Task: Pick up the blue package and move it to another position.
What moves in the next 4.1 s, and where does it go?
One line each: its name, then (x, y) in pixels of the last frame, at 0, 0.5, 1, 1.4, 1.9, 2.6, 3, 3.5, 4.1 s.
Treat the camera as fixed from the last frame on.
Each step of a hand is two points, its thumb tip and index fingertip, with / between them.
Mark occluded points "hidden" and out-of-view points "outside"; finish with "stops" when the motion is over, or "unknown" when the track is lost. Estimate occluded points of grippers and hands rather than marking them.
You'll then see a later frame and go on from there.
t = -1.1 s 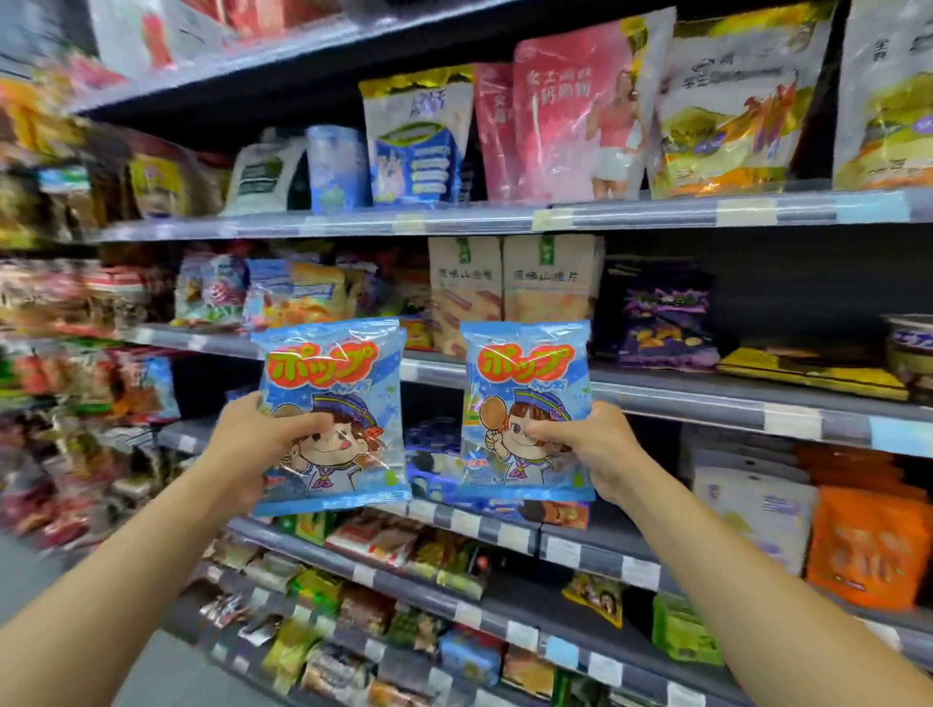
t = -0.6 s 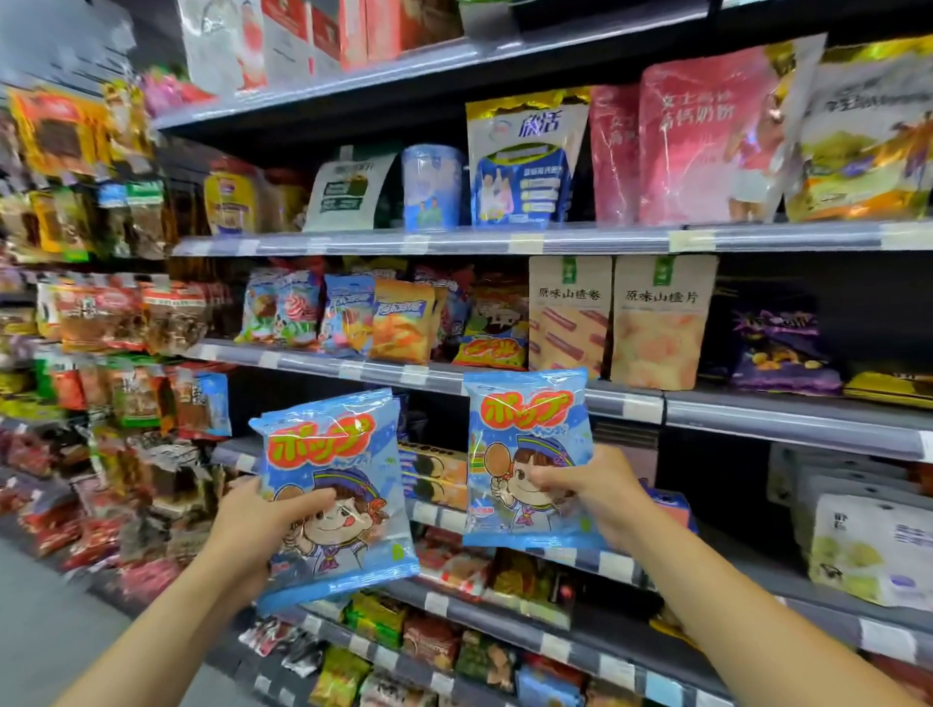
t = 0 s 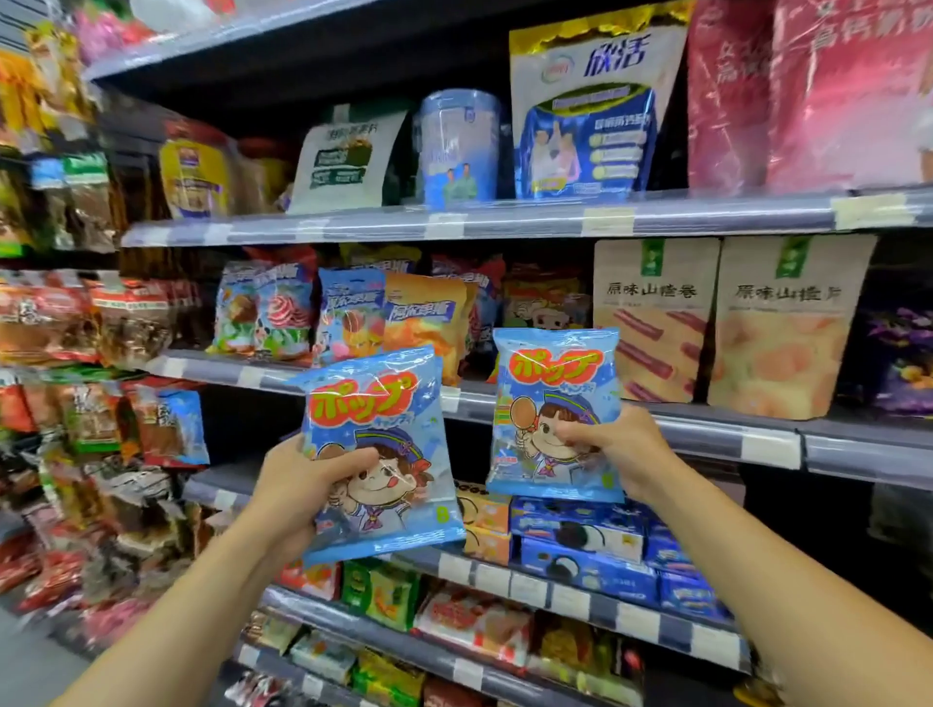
blue cartoon candy bag: (554, 414) (535, 334) (536, 338) (528, 343) (525, 341) (527, 332) (528, 338) (553, 329) hidden
stack of blue cartoon candy bags: (378, 453) (375, 376) (387, 350) (399, 335) (409, 339) (396, 333) (428, 328) (472, 331) (520, 325)
left hand: (378, 458)/(371, 442) (372, 379)/(372, 367) (378, 349)/(382, 342) (388, 337)/(390, 325) (400, 344)/(398, 327) (388, 337)/(387, 326) (420, 333)/(418, 322) (469, 330)/(457, 318) (520, 324)/(504, 317)
right hand: (549, 431)/(564, 418) (534, 349)/(552, 339) (537, 352)/(555, 341) (550, 370)/(558, 308) (530, 376)/(521, 336) (534, 369)/(528, 327) (534, 374)/(539, 336) (544, 371)/(555, 337) (576, 407)/(586, 392)

